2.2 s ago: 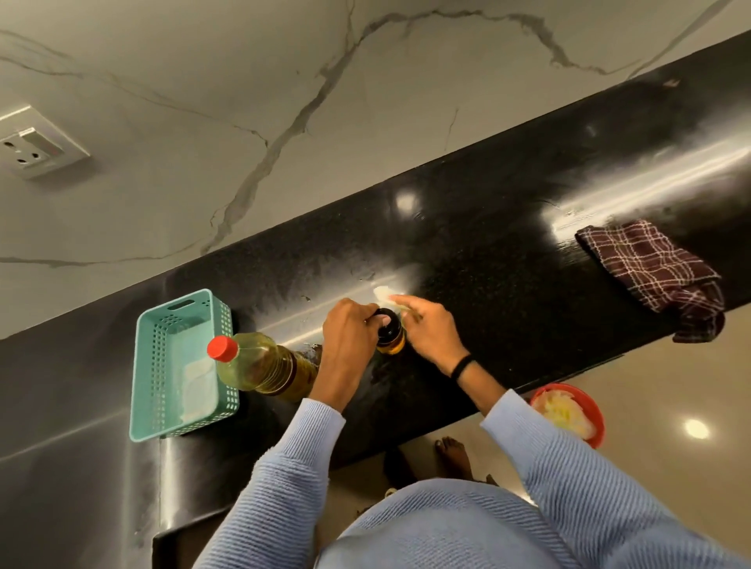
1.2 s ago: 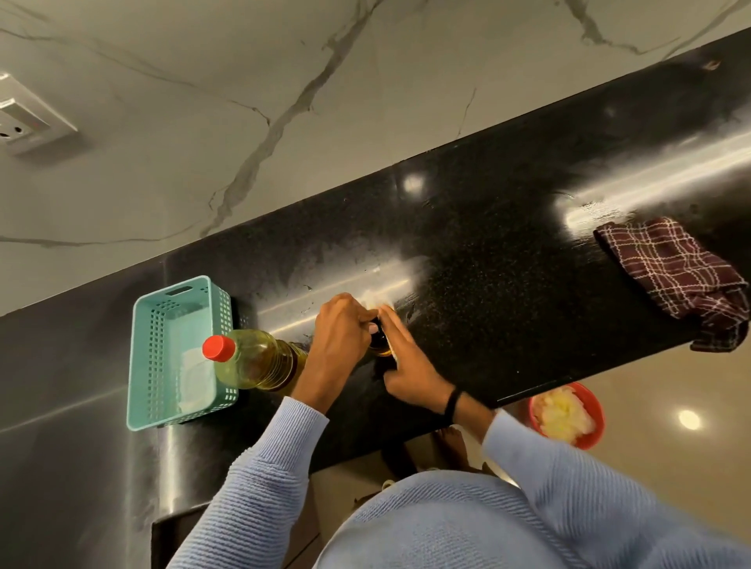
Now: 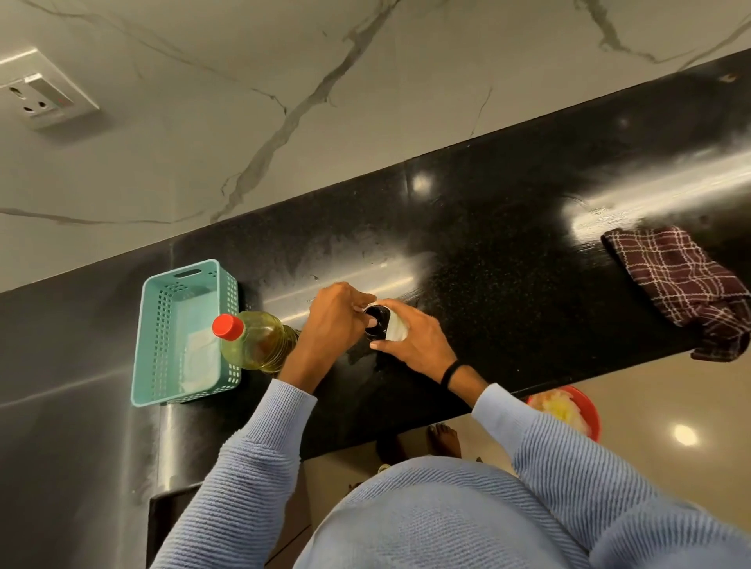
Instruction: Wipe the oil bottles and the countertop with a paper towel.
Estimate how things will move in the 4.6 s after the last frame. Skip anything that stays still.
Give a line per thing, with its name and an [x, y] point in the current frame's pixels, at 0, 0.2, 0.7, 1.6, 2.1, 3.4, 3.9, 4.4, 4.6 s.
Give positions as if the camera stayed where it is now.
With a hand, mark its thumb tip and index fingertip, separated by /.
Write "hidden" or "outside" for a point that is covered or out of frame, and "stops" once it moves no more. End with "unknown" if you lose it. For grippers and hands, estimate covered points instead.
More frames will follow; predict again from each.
white paper towel: [395, 325] [399, 326] [401, 329] [403, 332] [421, 309] [399, 342] [400, 354] [413, 342] [412, 332]
left hand: [374, 319]/[374, 295] [376, 316]/[376, 301] [375, 314]/[376, 304] [379, 316]/[380, 302] [388, 316]/[375, 305] [373, 321]/[376, 305] [370, 319]/[379, 304] [404, 330]/[361, 313] [394, 337]/[370, 310]
right hand: [373, 344]/[381, 302] [383, 342]/[390, 303] [384, 344]/[361, 317] [399, 364]/[391, 311] [428, 314]/[418, 291] [403, 309]/[376, 316] [391, 337]/[389, 325] [413, 332]/[408, 315] [412, 314]/[405, 302]

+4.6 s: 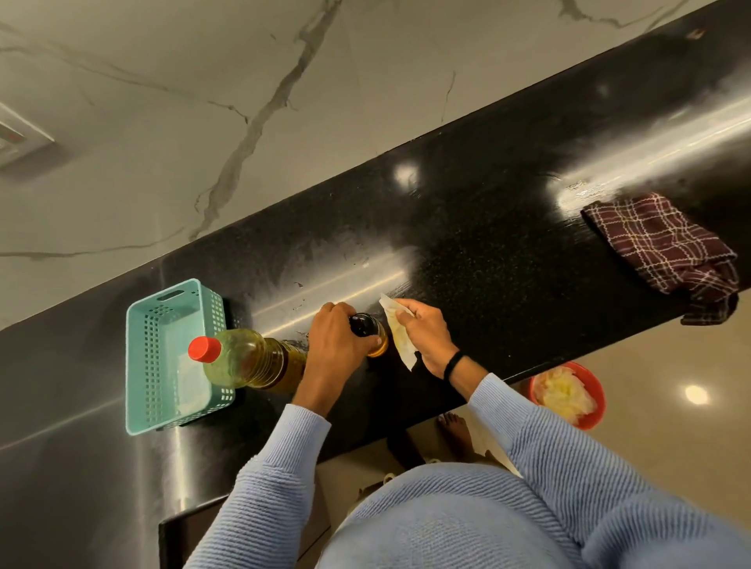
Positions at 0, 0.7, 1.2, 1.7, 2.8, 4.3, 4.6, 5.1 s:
small oil spray bottle with black cap: [370, 334] [364, 331] [364, 330] [363, 330] [362, 335] [328, 258] stops
white paper towel: [399, 330] hidden hidden hidden [414, 350] [371, 273] [371, 270] [390, 269]
left hand: [379, 338]/[353, 313] [370, 333]/[347, 320] [370, 333]/[349, 320] [369, 333]/[351, 320] [358, 359]/[334, 324] [324, 273]/[310, 252] [325, 271]/[311, 252] [342, 311]/[327, 285]
right hand: [396, 312]/[389, 300] [358, 263]/[333, 325] [362, 266]/[343, 331] [359, 274]/[345, 338] [389, 347]/[387, 315] [330, 275]/[327, 243] [331, 271]/[328, 241] [388, 256]/[382, 239]

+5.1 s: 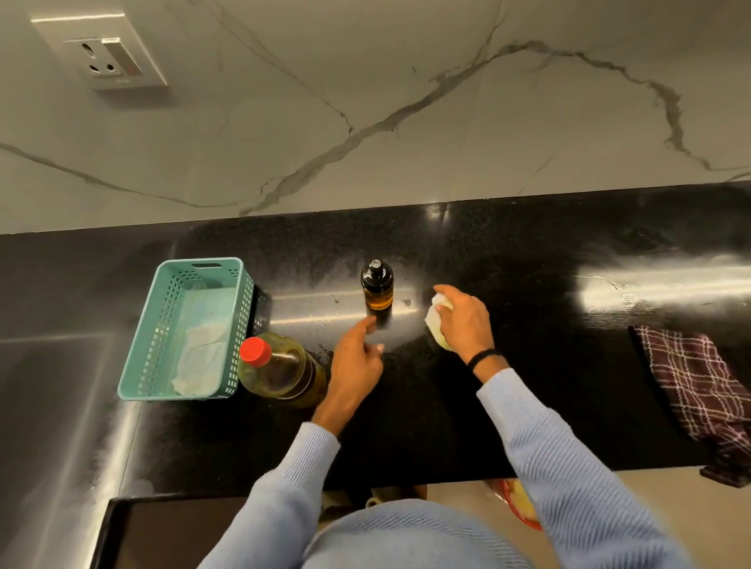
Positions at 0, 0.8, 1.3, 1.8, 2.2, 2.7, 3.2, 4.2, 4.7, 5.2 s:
large oil bottle with red cap: [283, 371] [283, 371] [283, 371] [283, 371] [283, 371] [280, 370] [283, 369] [183, 450] [205, 437] [202, 437]
white paper towel: [438, 320] [407, 341] [392, 350] [389, 393] [398, 372] [439, 376] [433, 381] [428, 388] [428, 388] [344, 360]
left hand: [381, 347]/[373, 315] [355, 436]/[348, 407] [345, 448]/[335, 422] [353, 469]/[340, 442] [347, 472]/[333, 445] [334, 386]/[249, 368] [316, 402]/[266, 362] [209, 470]/[177, 430] [223, 497]/[188, 455] [294, 509]/[291, 476]
right hand: [441, 307]/[439, 289] [390, 356]/[401, 324] [373, 371]/[376, 334] [373, 418]/[369, 377] [383, 395]/[381, 356] [422, 395]/[427, 359] [385, 396]/[395, 352] [201, 466]/[201, 407] [331, 405]/[325, 367] [339, 377]/[338, 341]

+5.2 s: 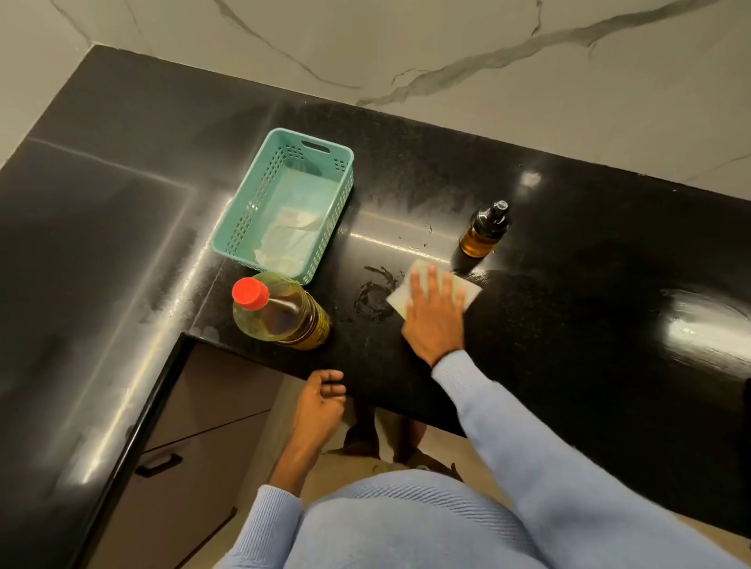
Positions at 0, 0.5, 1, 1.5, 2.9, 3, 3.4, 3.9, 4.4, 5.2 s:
white paper towel: [433, 293] [382, 332] [398, 315] [415, 283] [466, 355] [438, 302] [371, 336] [376, 344] [406, 279] [481, 316]
left hand: [336, 406]/[341, 377] [339, 428]/[351, 409] [344, 422]/[354, 403] [347, 428]/[355, 408] [372, 438]/[387, 425] [365, 434]/[378, 418] [350, 441]/[358, 423] [355, 438]/[364, 422] [372, 444]/[381, 432] [383, 417]/[390, 400]
right hand: [411, 307]/[421, 272] [363, 356]/[358, 320] [375, 340]/[377, 303] [392, 296]/[403, 264] [439, 375]/[439, 335] [412, 323]/[411, 286] [355, 357]/[340, 326] [354, 362]/[345, 326] [376, 289]/[375, 256] [447, 313]/[452, 281]

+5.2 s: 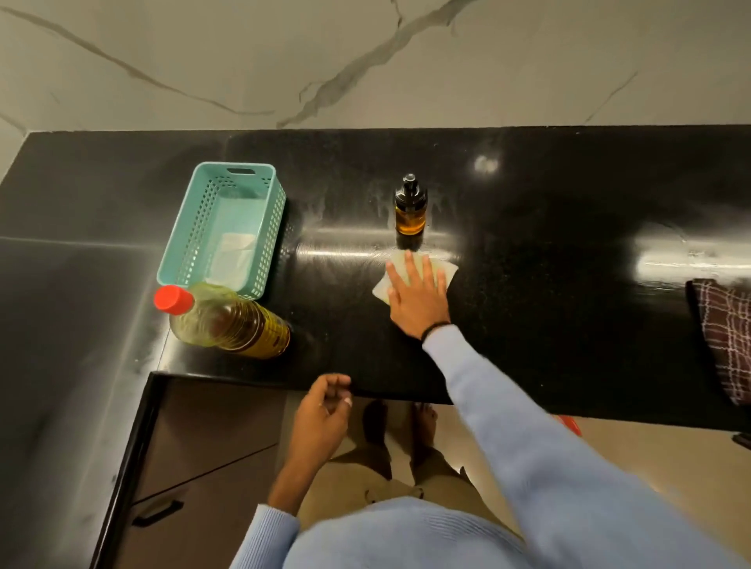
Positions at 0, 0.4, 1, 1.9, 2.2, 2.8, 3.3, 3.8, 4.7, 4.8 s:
white paper towel: [414, 280] [400, 322] [454, 304] [380, 332] [479, 324] [536, 376] [513, 377] [459, 389] [604, 489] [610, 486]
left hand: [347, 400]/[350, 382] [331, 363]/[314, 325] [324, 366]/[309, 319] [323, 369]/[325, 316] [330, 370]/[332, 317] [348, 369]/[355, 321] [370, 375]/[377, 327] [445, 391]/[443, 367] [558, 483]/[564, 463] [556, 479]/[556, 458]
right hand: [395, 292]/[394, 261] [380, 342]/[374, 308] [430, 318]/[432, 285] [357, 350]/[358, 314] [451, 332]/[464, 302] [510, 378]/[535, 352] [481, 378]/[524, 359] [468, 383]/[468, 367] [610, 510]/[612, 499] [625, 511]/[629, 501]

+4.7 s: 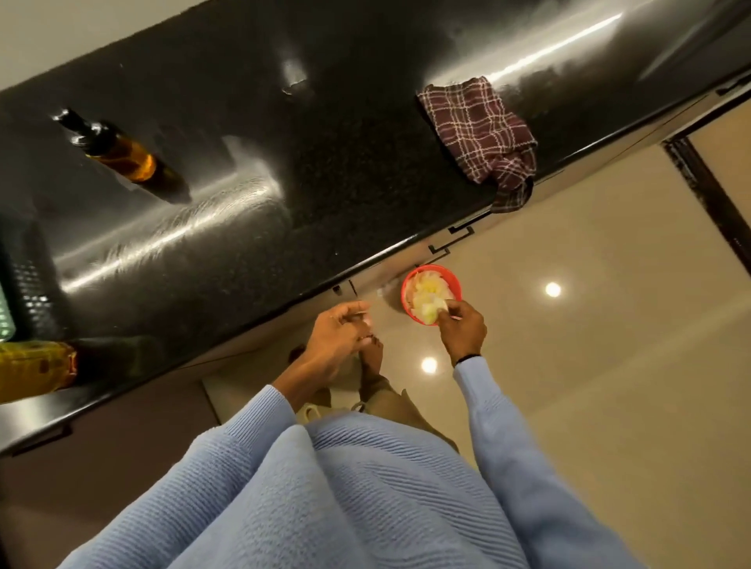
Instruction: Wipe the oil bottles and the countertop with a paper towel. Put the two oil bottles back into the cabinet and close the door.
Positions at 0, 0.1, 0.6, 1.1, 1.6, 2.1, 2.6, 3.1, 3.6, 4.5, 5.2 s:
large oil bottle with red cap: [29, 368] [29, 368] [29, 368] [29, 368] [29, 368] [29, 368] [26, 349] outside hidden hidden hidden
left hand: [370, 324]/[372, 306] [367, 322]/[365, 305] [353, 327]/[353, 310] [307, 309]/[299, 287] [34, 341]/outside outside outside outside unknown
right hand: [440, 317]/[441, 309] [455, 311]/[457, 302] [440, 315]/[448, 308] [386, 281]/[386, 271] [147, 284]/[141, 270] outside outside outside unknown

